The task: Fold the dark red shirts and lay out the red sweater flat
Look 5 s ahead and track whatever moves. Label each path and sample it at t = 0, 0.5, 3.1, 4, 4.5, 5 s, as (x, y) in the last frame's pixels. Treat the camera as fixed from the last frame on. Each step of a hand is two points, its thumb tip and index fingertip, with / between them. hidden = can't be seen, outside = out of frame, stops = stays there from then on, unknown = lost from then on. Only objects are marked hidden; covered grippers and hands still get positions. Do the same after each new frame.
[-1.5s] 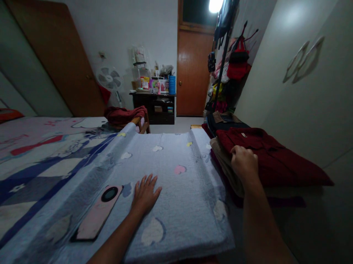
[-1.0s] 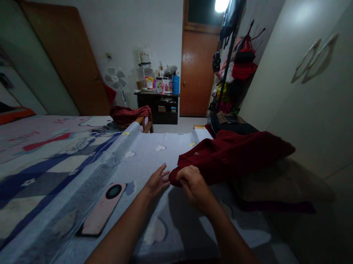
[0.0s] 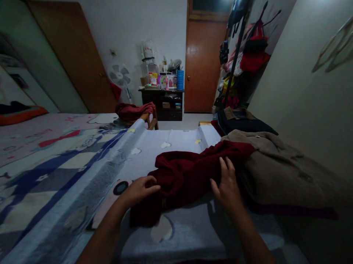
dark red shirt: (188, 176) (194, 176) (153, 176) (111, 174) (107, 162) (80, 145)
left hand: (159, 187)/(158, 184) (165, 189)/(171, 183) (148, 177)/(149, 180) (112, 205)/(124, 170) (103, 180)/(101, 155) (83, 164)/(79, 146)
right hand: (215, 177)/(219, 160) (212, 184)/(210, 175) (179, 172)/(178, 173) unknown

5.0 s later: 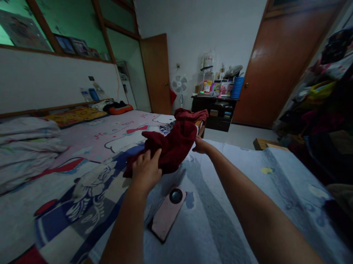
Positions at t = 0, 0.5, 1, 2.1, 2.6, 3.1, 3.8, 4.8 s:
dark red shirt: (167, 149) (152, 149) (160, 141) (194, 169) stops
left hand: (160, 164)/(159, 146) (185, 140)/(171, 122) (157, 125)/(150, 112) (207, 175)/(210, 161) outside unknown
right hand: (188, 145)/(188, 142) (200, 173)/(197, 168) (221, 193)/(216, 187) outside outside outside unknown

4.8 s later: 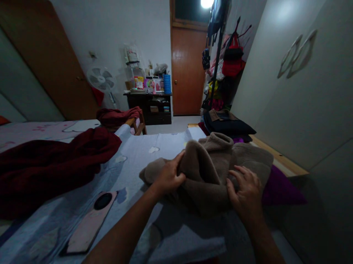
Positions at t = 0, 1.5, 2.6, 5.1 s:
brown fleece jacket: (210, 173) (208, 186) (179, 180) (55, 181)
left hand: (184, 176)/(188, 151) (199, 176)/(194, 164) (173, 170)/(166, 162) unknown
right hand: (228, 179)/(227, 171) (234, 185)/(242, 172) (201, 165)/(215, 149) (109, 148)/(97, 153)

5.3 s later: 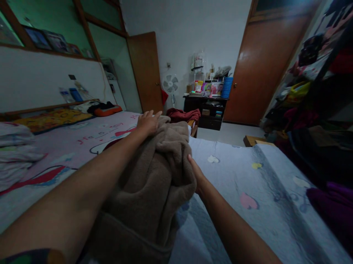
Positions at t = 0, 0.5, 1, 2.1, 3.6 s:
brown fleece jacket: (152, 180) (130, 177) (125, 172) (118, 160) (179, 166)
purple garment: (334, 208) (334, 208) (334, 208) (334, 208) outside
left hand: (160, 125)/(162, 114) (160, 201)/(166, 153) (154, 202)/(159, 180) (164, 153)/(167, 153) (315, 191)/(324, 195)
right hand: (187, 155)/(174, 158) (168, 143)/(149, 148) (174, 164)/(182, 155) (196, 197)/(194, 187) outside/(342, 253)

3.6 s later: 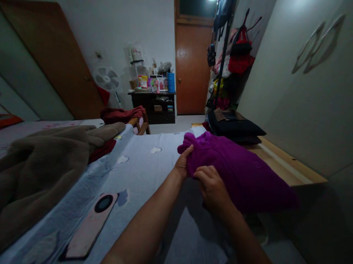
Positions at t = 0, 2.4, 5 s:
purple garment: (234, 170) (163, 188) (159, 197)
left hand: (196, 150)/(203, 150) (109, 184)/(117, 179) (163, 163)/(152, 156)
right hand: (203, 179)/(196, 178) (215, 169)/(216, 167) (166, 154)/(168, 153)

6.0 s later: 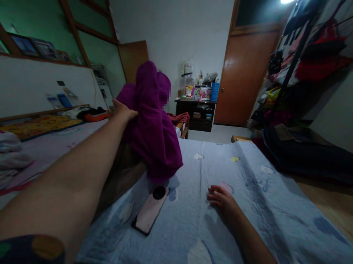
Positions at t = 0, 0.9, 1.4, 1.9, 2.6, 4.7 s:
purple garment: (179, 165) (159, 138) (156, 135) (131, 145) (121, 145) (118, 143)
right hand: (214, 190)/(213, 187) (213, 195)/(215, 190) (208, 195)/(203, 191) stops

